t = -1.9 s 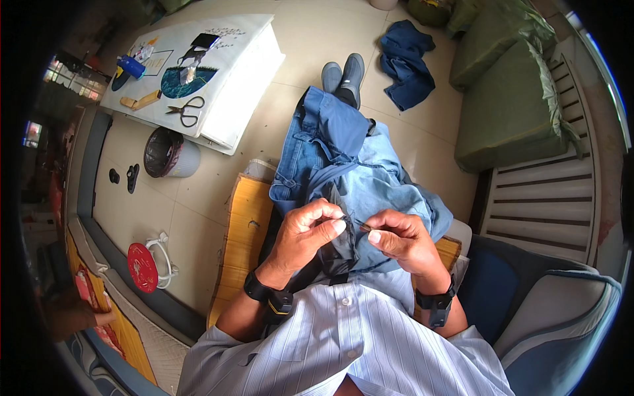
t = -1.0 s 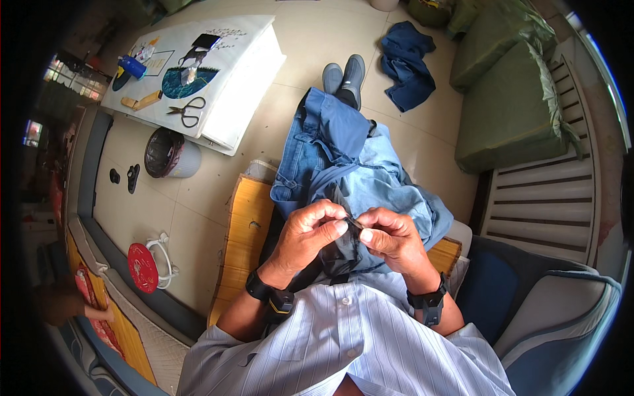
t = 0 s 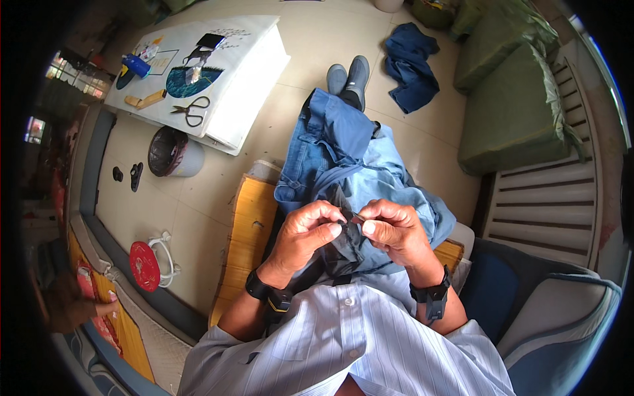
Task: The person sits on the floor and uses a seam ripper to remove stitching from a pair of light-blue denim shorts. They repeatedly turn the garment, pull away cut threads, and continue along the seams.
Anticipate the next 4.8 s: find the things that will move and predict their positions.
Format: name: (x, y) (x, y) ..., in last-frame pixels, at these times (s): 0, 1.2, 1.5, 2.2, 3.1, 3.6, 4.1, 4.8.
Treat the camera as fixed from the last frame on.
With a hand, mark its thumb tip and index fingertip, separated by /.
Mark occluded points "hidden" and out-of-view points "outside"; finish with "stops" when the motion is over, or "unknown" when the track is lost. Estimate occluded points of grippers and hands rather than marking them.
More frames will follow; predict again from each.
left hand: (338, 228)/(338, 223) (338, 233)/(335, 229) (323, 226)/(322, 220) (307, 231)/(304, 215) (319, 230)/(309, 224) (324, 240)/(315, 232) (318, 233)/(302, 229) (238, 194)/(238, 187)
right hand: (365, 224)/(359, 220) (352, 234)/(349, 227) (368, 223)/(369, 213) (340, 238)/(348, 220) (335, 229)/(339, 206) (336, 230)/(341, 205) (335, 231)/(342, 209) (331, 235)/(338, 213)

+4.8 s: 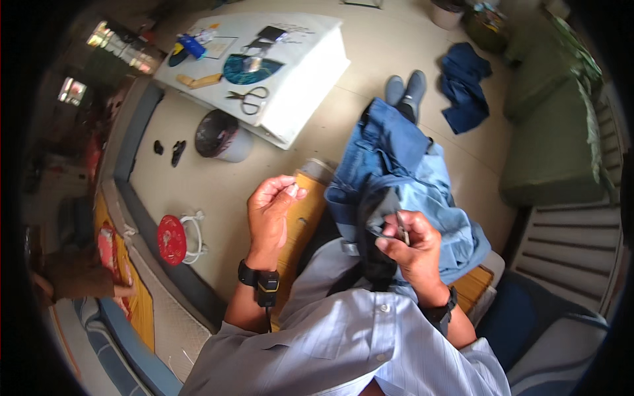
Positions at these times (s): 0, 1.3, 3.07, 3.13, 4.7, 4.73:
small black thread snips: (402, 229) (410, 234) (392, 219) (387, 221) (390, 228) (390, 228)
left hand: (292, 189)/(293, 181) (381, 238)/(380, 228) (360, 218)/(356, 208) (358, 217)/(356, 209) (365, 225)/(365, 217) (365, 225)/(365, 217)
right hand: (379, 243)/(389, 223) (409, 245)/(403, 235) (394, 228)/(390, 217) (390, 231)/(388, 218) (382, 242)/(388, 226) (381, 242)/(388, 226)

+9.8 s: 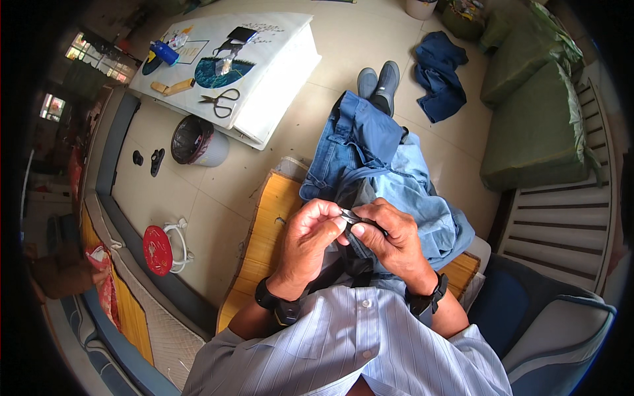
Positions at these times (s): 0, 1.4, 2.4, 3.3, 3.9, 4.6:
blue denim shorts with gray pocket lining: (375, 187) (376, 188) (378, 187) (376, 188) (377, 191) (389, 193)
small black thread snips: (362, 221) (387, 220) (371, 210) (360, 223) (464, 214) (482, 201)
left hand: (339, 221)/(338, 214) (281, 204)/(281, 191) (341, 237)/(342, 220) (253, 203)/(250, 195) (342, 215)/(338, 188) (363, 223)/(367, 207)
right hand: (353, 230)/(356, 219) (368, 229)/(375, 222) (349, 228)/(351, 212) (342, 237)/(349, 215) (446, 218)/(456, 213) (464, 202)/(473, 199)

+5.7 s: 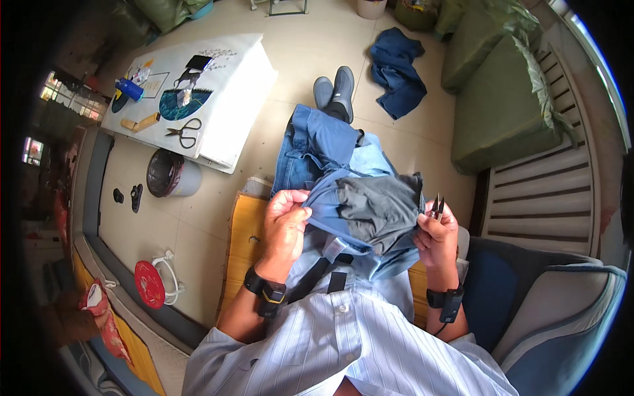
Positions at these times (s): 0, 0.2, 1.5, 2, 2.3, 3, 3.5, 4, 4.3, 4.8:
blue denim shorts with gray pocket lining: (345, 194) (345, 193) (357, 196) (359, 194) (360, 194) (357, 195) (360, 196) (359, 194) stops
small black thread snips: (438, 208) (453, 213) (416, 203) (412, 199) (413, 200) (418, 200) (410, 230) (422, 221) (430, 220) (449, 205)
left hand: (308, 209)/(305, 197) (319, 197)/(316, 187) (344, 269)/(347, 256) (363, 275)/(374, 268) (349, 263)/(349, 252) (366, 242)/(366, 241) (381, 182)/(382, 162) (389, 225)/(389, 215) (378, 215)/(382, 196) (358, 198)/(363, 186)
right hand: (424, 218)/(430, 212) (433, 212)/(441, 205) (410, 215)/(411, 212) (368, 235)/(374, 212) (386, 225)/(386, 200) (408, 210)/(408, 210) (396, 257)/(389, 239) (404, 236)/(397, 222) (421, 233)/(403, 208) (438, 218)/(424, 206)

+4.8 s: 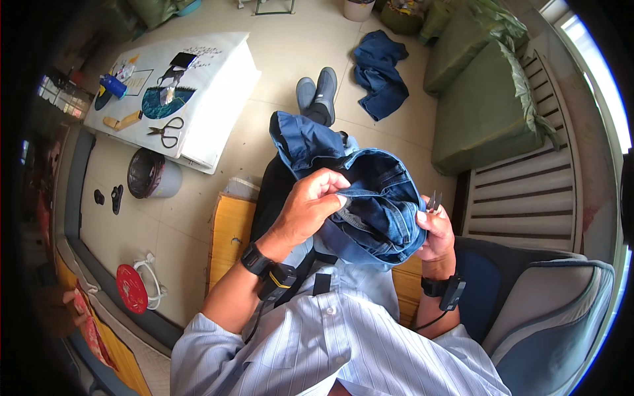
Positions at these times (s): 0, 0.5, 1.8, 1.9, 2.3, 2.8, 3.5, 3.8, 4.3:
small black thread snips: (434, 204) (416, 192) (392, 208) (397, 204) (398, 198) (395, 200) (396, 205) (392, 209) (423, 211)
left hand: (343, 199)/(348, 186) (335, 211)/(339, 205) (336, 223)/(337, 196) (332, 222)/(333, 197) (325, 219)/(326, 201) (327, 227)/(331, 204) (317, 211)/(316, 197) (316, 218)/(320, 194) (335, 234)/(350, 223)
right hand: (424, 218)/(410, 206) (407, 200)/(403, 200) (371, 220)/(370, 209) (379, 218)/(376, 210) (386, 212)/(383, 198) (384, 214)/(380, 202) (382, 212)/(384, 211) (373, 225)/(379, 214) (398, 226)/(399, 213)

